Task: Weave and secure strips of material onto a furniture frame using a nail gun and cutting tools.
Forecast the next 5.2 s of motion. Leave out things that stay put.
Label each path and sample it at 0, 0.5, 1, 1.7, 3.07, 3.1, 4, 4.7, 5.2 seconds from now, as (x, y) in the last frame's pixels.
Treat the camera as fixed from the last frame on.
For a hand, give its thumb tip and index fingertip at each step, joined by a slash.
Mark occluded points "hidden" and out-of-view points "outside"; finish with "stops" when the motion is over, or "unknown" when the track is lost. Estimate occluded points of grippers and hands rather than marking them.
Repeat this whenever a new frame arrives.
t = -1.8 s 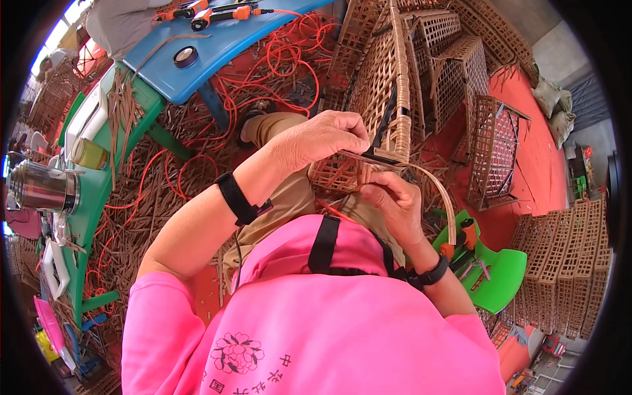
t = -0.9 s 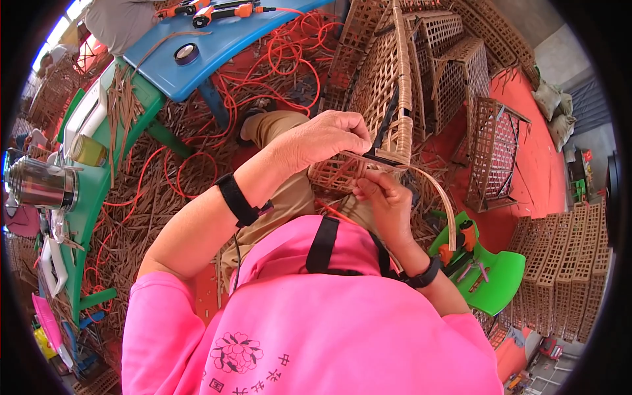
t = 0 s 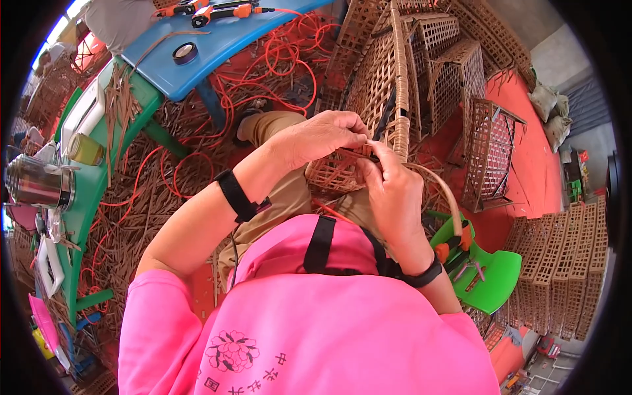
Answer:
woven wicker furniture frame: (378, 99) (380, 91) (385, 75) (385, 99) (384, 98) (384, 97) (373, 89) stops
brown wrapping strip: (368, 146) (382, 135) (370, 113) (368, 169) (366, 168) (366, 168) (368, 165) (372, 159) (384, 143)
curved brown wicker strip: (442, 186) (403, 164) (420, 155) (441, 143) (437, 154) (437, 154) (440, 157) (440, 154) (438, 111)
left hand: (365, 140)/(365, 143) (366, 142)/(366, 145) (366, 158)/(369, 134) (367, 159)/(365, 146) (374, 150)/(371, 150) (374, 150)/(371, 150) (380, 147)/(374, 149) (379, 146)/(376, 149) (376, 143)/(373, 148)
right hand: (365, 163)/(372, 145) (397, 109)/(402, 107) (372, 93)/(377, 95) (372, 181)/(370, 174) (367, 180)/(362, 175) (366, 179)/(361, 175) (372, 170)/(370, 168) (377, 165)/(387, 163) (385, 145)/(391, 144)

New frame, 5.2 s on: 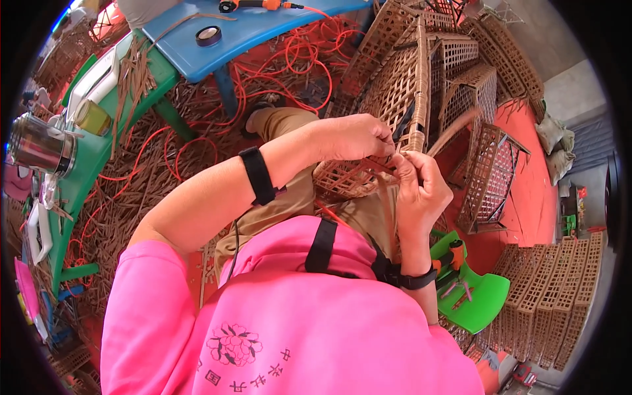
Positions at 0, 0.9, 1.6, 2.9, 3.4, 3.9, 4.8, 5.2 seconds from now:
woven wicker furniture frame: (397, 99) (412, 102) (400, 128) (399, 107) (391, 97) (387, 97) (384, 97) (385, 102)
brown wrapping strip: (397, 154) (389, 214) (379, 227) (390, 218) (395, 219) (396, 216) (400, 219) (394, 221)
curved brown wicker strip: (452, 130) hidden (406, 155) (448, 179) hidden hidden hidden hidden
orange pneumatic nail gun: (449, 257) (449, 257) (450, 252) (495, 238) (456, 162) (427, 136) (433, 142) (448, 163)
left hand: (389, 153)/(385, 157) (380, 172)/(388, 155) (380, 158)/(369, 162) (388, 161)/(378, 172) (393, 162)/(380, 174) (395, 162)/(380, 170) (404, 151)/(387, 167) (402, 151)/(382, 168)
right hand: (399, 156)/(405, 156) (396, 135)/(392, 132) (444, 245)/(452, 245) (481, 276)/(488, 255) (467, 247)/(472, 229) (464, 234)/(466, 205) (467, 219)/(463, 188) (464, 243)/(468, 207)

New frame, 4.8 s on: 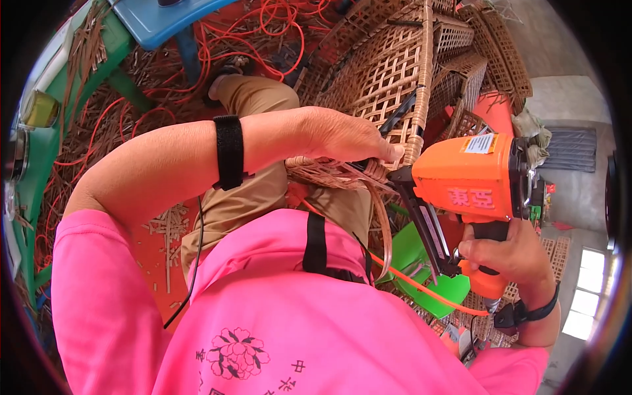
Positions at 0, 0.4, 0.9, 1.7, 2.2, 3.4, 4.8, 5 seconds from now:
woven wicker furniture frame: (391, 94) (392, 100) (387, 124) (370, 100) (385, 128) outside (428, 91) (426, 90)
brown wrapping strip: (384, 227) (377, 229) (357, 240) (363, 228) (371, 217) hidden (378, 227) (378, 227)
curved brown wicker strip: hidden hidden (357, 176) (326, 164) (346, 245) hidden (403, 248) (393, 239)
orange pneumatic nail gun: (464, 196) (490, 235) (486, 256) (437, 237) (422, 248) stops
pink-handled cutters: (420, 271) (420, 271) (420, 271) (420, 271) (420, 271) (514, 231) (417, 189) (414, 190)
left hand: (398, 155)/(373, 164) (397, 156)/(367, 165) (355, 160)/(334, 155) (357, 154)/(342, 148) (381, 154)/(370, 160) outside (390, 149)/(399, 128) (394, 153)/(402, 130)
right hand: (461, 250)/(460, 211) (452, 270)/(459, 228) (439, 261)/(448, 244) (412, 244)/(419, 245) (429, 273)/(428, 276) unknown

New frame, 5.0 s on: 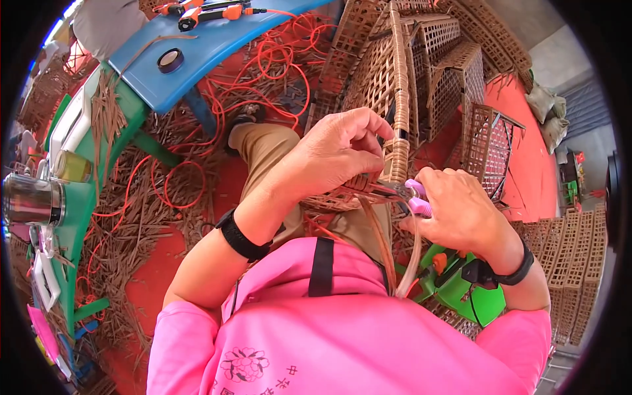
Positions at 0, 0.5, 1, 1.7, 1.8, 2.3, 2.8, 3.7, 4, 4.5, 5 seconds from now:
woven wicker furniture frame: (380, 97) (375, 97) (386, 125) (389, 155) (384, 153) (394, 129) (390, 112) (375, 106) (375, 112) (378, 122) (378, 115)
brown wrapping strip: (380, 240) (382, 243) (387, 247) (381, 157) (382, 115) (381, 136) (387, 163) (422, 108) (432, 130) (446, 150) (432, 89)
curved brown wicker strip: (415, 252) (417, 256) (436, 216) (384, 222) (380, 222) (394, 210) (392, 205) (467, 153) hidden hidden hidden
pink-handled cutters: (410, 197) (406, 201) (463, 198) (464, 275) hidden hidden hidden hidden hidden hidden hidden
left hand: (380, 165)/(385, 141) (382, 163)/(384, 143) (349, 187)/(360, 147) (363, 178)/(354, 170) (365, 175)/(348, 168) (367, 175)/(352, 171) (368, 182)/(361, 176) (367, 213)/(349, 173) (368, 222)/(352, 172) (367, 225)/(354, 174) (369, 212)/(356, 176)
right hand: (410, 224)/(430, 192) (411, 213)/(426, 197) (447, 202)/(447, 197) (460, 266)/(461, 275) (458, 267)/(458, 275) (456, 258)/(450, 263) (379, 238)/(382, 210) (419, 156)/(397, 156) (441, 173)/(415, 176) (455, 166)/(428, 168) (436, 96)/(416, 97)

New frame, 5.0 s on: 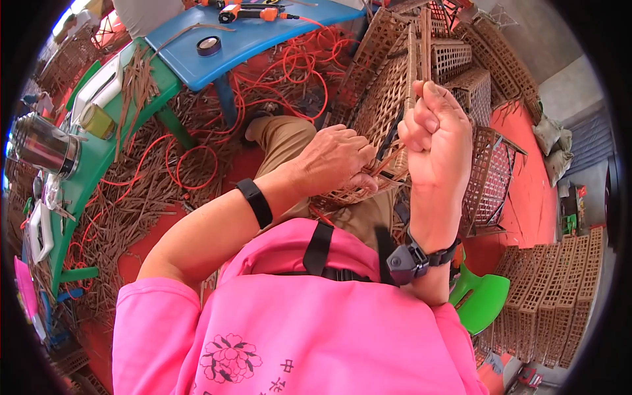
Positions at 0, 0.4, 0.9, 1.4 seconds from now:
woven wicker furniture frame: (387, 109) (380, 111) (391, 131) (395, 114)
brown wrapping strip: (425, 74) (398, 80) (383, 107) (379, 167)
curved brown wicker strip: hidden (448, 115) (441, 124) (435, 161)
left hand: (373, 191)/(365, 158) (374, 187)/(379, 150) (371, 183)/(381, 162) (372, 179)/(383, 157)
right hand: (430, 85)/(416, 86) (399, 77)/(394, 78) (384, 82)/(379, 83) (380, 200)/(375, 192)

